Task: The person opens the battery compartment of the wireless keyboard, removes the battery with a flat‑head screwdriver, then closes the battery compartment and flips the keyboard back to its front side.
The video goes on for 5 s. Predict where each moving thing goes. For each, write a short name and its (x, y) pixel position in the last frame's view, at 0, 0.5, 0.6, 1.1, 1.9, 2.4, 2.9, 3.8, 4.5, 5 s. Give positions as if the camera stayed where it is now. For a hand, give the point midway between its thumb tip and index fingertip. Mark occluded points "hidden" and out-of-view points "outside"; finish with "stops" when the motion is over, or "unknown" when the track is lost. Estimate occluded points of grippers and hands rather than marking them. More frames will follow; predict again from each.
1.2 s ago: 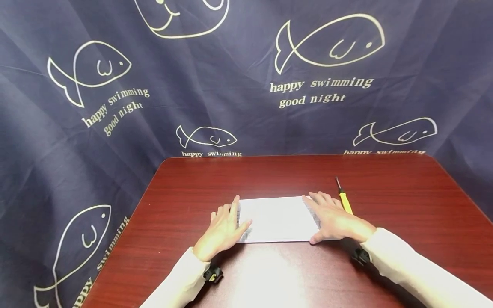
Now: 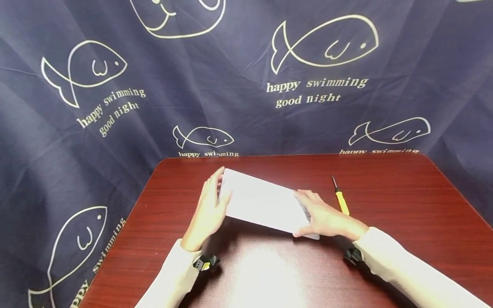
white wireless keyboard: (267, 204) (252, 195) (250, 195) (242, 194) (242, 192) (246, 192) (250, 191) (257, 188) (277, 191) (289, 194)
left hand: (232, 179) (222, 164) (221, 164) (219, 164) (229, 164) (231, 164) (241, 173) (256, 182) (272, 205) (271, 214)
right hand: (298, 214) (278, 214) (275, 214) (264, 213) (269, 197) (273, 189) (269, 182) (265, 165) (297, 171) (321, 177)

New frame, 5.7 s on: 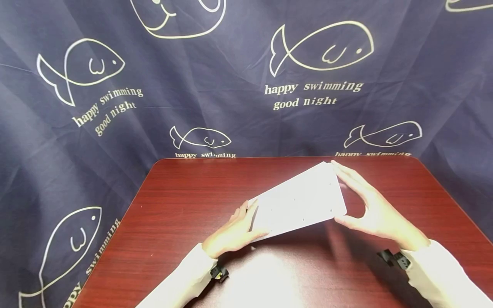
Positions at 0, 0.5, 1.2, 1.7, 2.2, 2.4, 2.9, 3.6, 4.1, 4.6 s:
white wireless keyboard: (294, 203) (287, 205) (273, 214) (272, 218) stops
left hand: (268, 216) (260, 216) (249, 217) stops
right hand: (338, 194) (332, 201) (319, 216) (317, 219) (309, 208) (301, 201) (295, 199) (297, 200) stops

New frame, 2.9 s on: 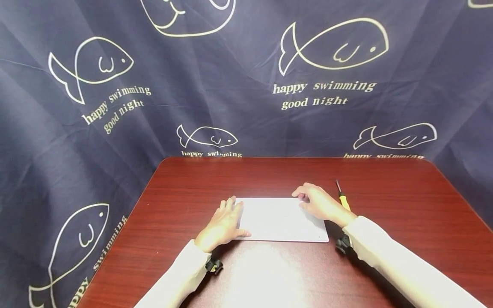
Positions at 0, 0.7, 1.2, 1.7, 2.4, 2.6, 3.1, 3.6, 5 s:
small white battery cover: hidden hidden (302, 201) (304, 201) (300, 191) stops
yellow-handled screwdriver: (343, 199) (343, 199) (343, 199) (343, 199) (343, 199) (343, 199) (343, 199) (339, 201) (321, 191)
right hand: (302, 201) (305, 202) (305, 202) (306, 200) (305, 191) (306, 189) (336, 193) (350, 207) (334, 187)

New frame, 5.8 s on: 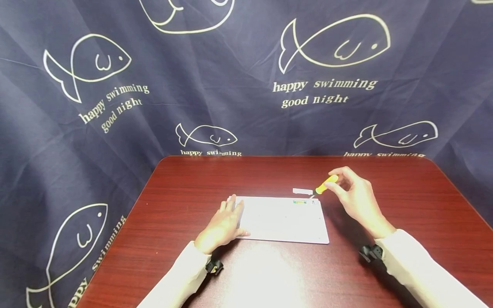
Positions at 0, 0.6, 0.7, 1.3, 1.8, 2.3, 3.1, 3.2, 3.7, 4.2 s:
yellow-handled screwdriver: (322, 188) (334, 192) (335, 193) (350, 188) (346, 201) stops
right hand: (334, 181) (351, 188) (353, 189) (366, 195) (355, 212) (352, 206) (322, 219) stops

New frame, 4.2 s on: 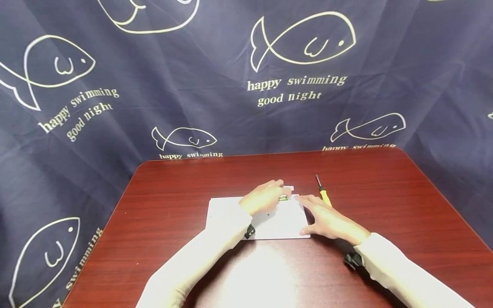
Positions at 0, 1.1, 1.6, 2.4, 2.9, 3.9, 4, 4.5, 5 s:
green battery: (283, 198) (221, 187) stops
left hand: (287, 201) (229, 182) (220, 184) (220, 205) (219, 222) stops
right hand: (303, 215) (302, 216) (302, 216) (302, 216) (300, 206) (290, 187) (291, 190) (293, 193) (293, 197)

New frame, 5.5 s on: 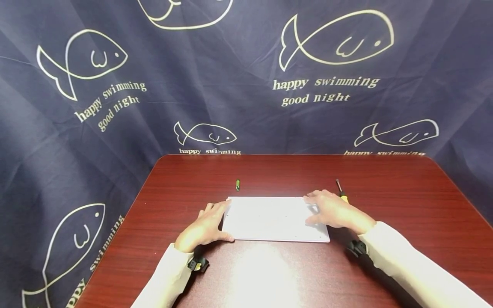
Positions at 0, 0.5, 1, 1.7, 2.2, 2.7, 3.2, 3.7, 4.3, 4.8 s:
white wireless keyboard: (275, 218) (275, 219) (268, 207) (247, 195) (252, 196) (256, 196) (260, 193) (267, 192) (281, 192) hidden
left hand: (237, 221) (240, 217) (229, 181) (225, 163) (237, 164) (244, 168) (256, 178) (266, 190) (276, 202) unknown
right hand: (311, 212) (311, 222) (303, 217) (272, 218) (274, 207) (274, 192) (273, 182) (279, 170) (294, 175) unknown

